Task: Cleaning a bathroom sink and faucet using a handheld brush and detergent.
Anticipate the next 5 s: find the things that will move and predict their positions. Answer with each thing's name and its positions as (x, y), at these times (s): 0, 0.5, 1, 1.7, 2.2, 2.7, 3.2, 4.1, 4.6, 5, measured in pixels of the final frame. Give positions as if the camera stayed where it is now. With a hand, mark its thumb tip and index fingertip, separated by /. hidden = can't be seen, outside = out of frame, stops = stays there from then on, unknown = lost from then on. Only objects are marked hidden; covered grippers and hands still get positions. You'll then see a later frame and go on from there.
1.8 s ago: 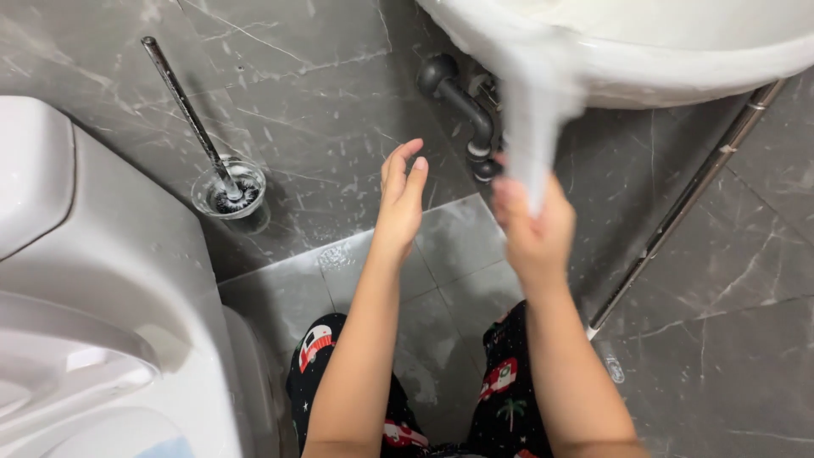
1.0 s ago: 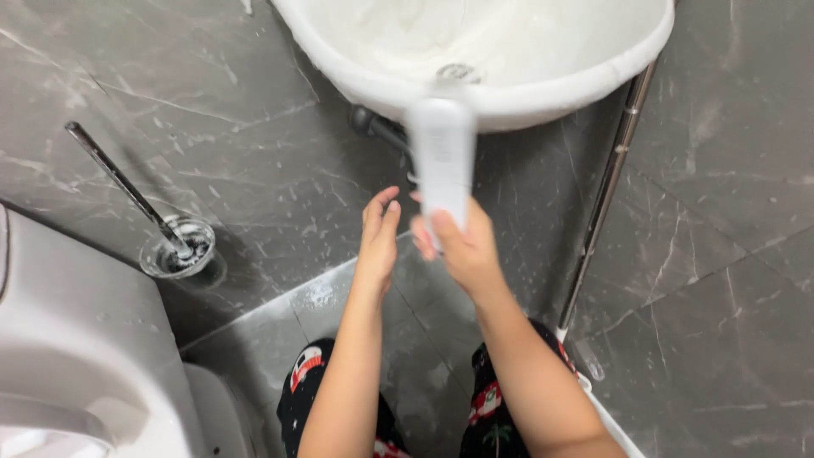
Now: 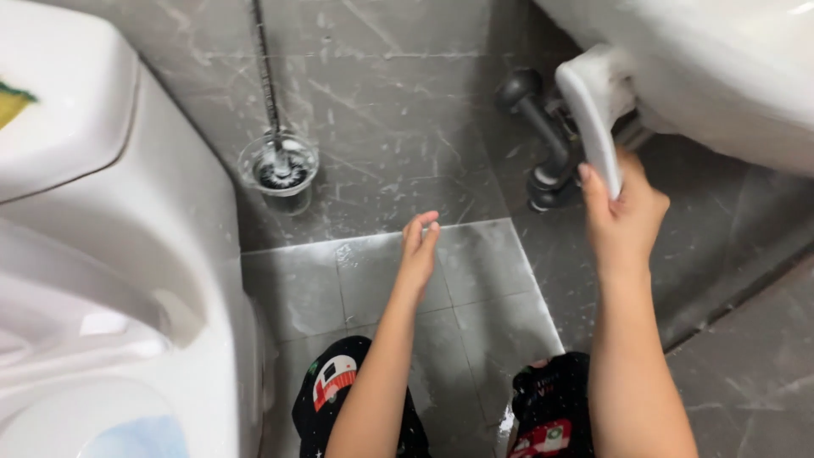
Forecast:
white handheld scrub brush: (595, 114) (570, 58) (610, 142) (610, 216) (800, 222) outside (747, 184) (541, 176) (497, 220) (561, 233)
left hand: (436, 227)/(438, 216) (432, 240)/(427, 227) (437, 247)/(434, 235) (466, 262)/(469, 248) (492, 246)/(497, 233) (495, 248)/(500, 234) (628, 242)/(631, 226) (550, 292)/(561, 271) (429, 300)/(437, 288) (428, 306)/(434, 295)
right hand: (579, 159)/(593, 142) (572, 109)/(585, 87) (626, 189)/(641, 154) (607, 249)/(612, 240) (738, 245)/(705, 226) outside/(771, 201) (769, 196)/(703, 176) (588, 144)/(553, 150) (546, 192)/(519, 194) (547, 250)/(578, 232)

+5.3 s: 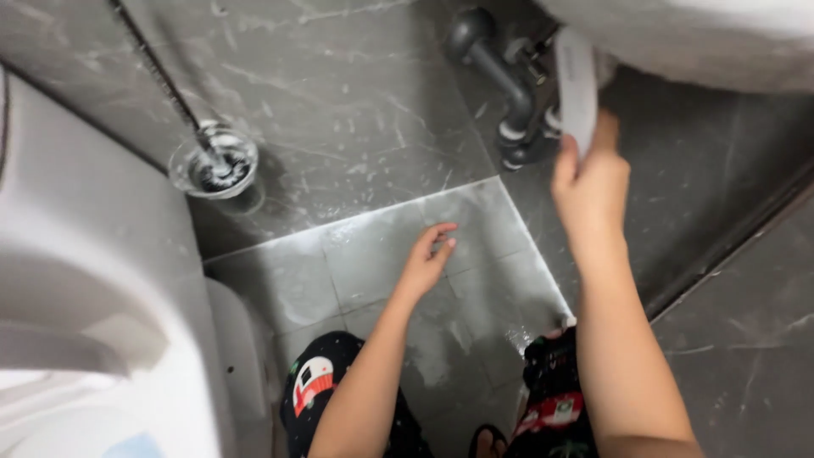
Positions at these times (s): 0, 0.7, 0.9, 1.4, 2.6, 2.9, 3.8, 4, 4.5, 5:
white handheld scrub brush: (576, 92) (611, 78) (558, 34) (655, 93) (593, 164) (586, 157) (489, 103) (486, 52) (488, 47) (452, 56)
left hand: (453, 245)/(454, 229) (457, 234)/(454, 218) (455, 232)/(451, 215) (457, 238)/(454, 221) (425, 243)/(428, 228) (399, 224)/(402, 209) (411, 251)/(409, 237) (418, 252)/(416, 236) (420, 253)/(417, 236) (405, 237)/(401, 221)
right hand: (567, 132)/(593, 98) (620, 130)/(631, 82) (571, 92)/(580, 56) (677, 147)/(680, 103) (625, 118)/(587, 128) (598, 101)/(566, 108) (469, 94)/(470, 96) (484, 41)/(474, 52) (467, 61)/(475, 58) (444, 59)/(441, 67)

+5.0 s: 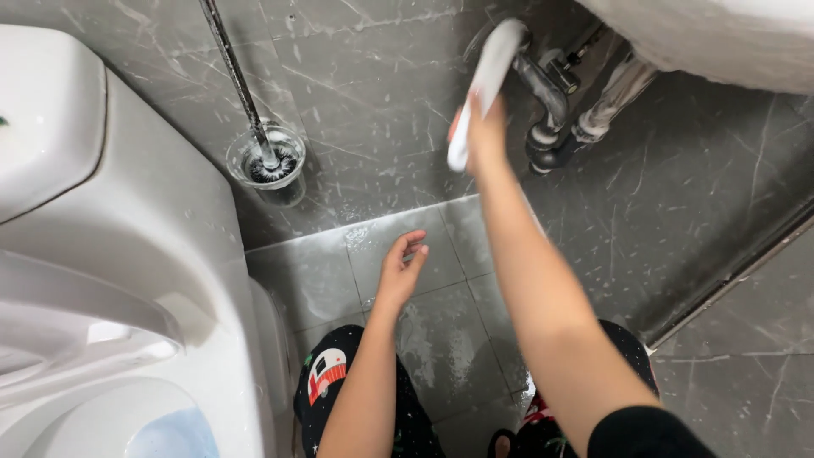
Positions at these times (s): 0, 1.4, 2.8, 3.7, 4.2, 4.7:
white handheld scrub brush: (486, 87) (509, 132) (548, 224) (530, 237) (543, 238) (625, 162)
left hand: (426, 251)/(423, 235) (428, 260)/(426, 245) (423, 273)/(422, 259) (422, 277)/(420, 262) (429, 281)/(427, 266) (439, 282)/(436, 265)
right hand: (478, 89)/(474, 95) (484, 137)/(490, 142) (541, 227)/(557, 222) (554, 226)/(526, 226) (562, 227)/(541, 233) (617, 167)/(631, 141)

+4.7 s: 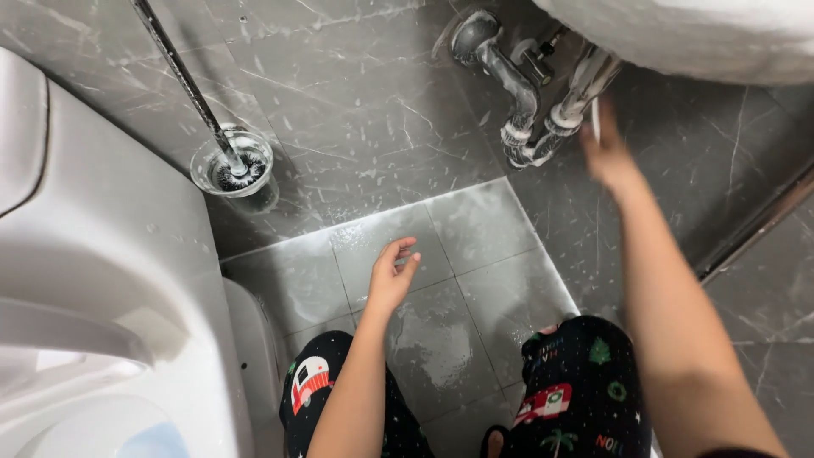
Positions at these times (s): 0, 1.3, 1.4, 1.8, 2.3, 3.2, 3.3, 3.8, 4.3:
white handheld scrub brush: (595, 117) hidden hidden (538, 130) (474, 24) (414, 64) (447, 34) outside outside
left hand: (418, 255)/(414, 239) (412, 245)/(406, 231) (414, 245)/(408, 231) (408, 236)/(401, 221) (405, 226)/(398, 211) (399, 222)/(391, 208) (401, 224)/(393, 209) (399, 228)/(393, 212) (394, 225)/(386, 210)
right hand: (587, 123)/(600, 95) (568, 54)/(573, 46) (565, 41)/(570, 27) (531, 108)/(537, 82) (436, 53)/(469, 39) (405, 71)/(433, 41) (429, 53)/(460, 16) outside outside

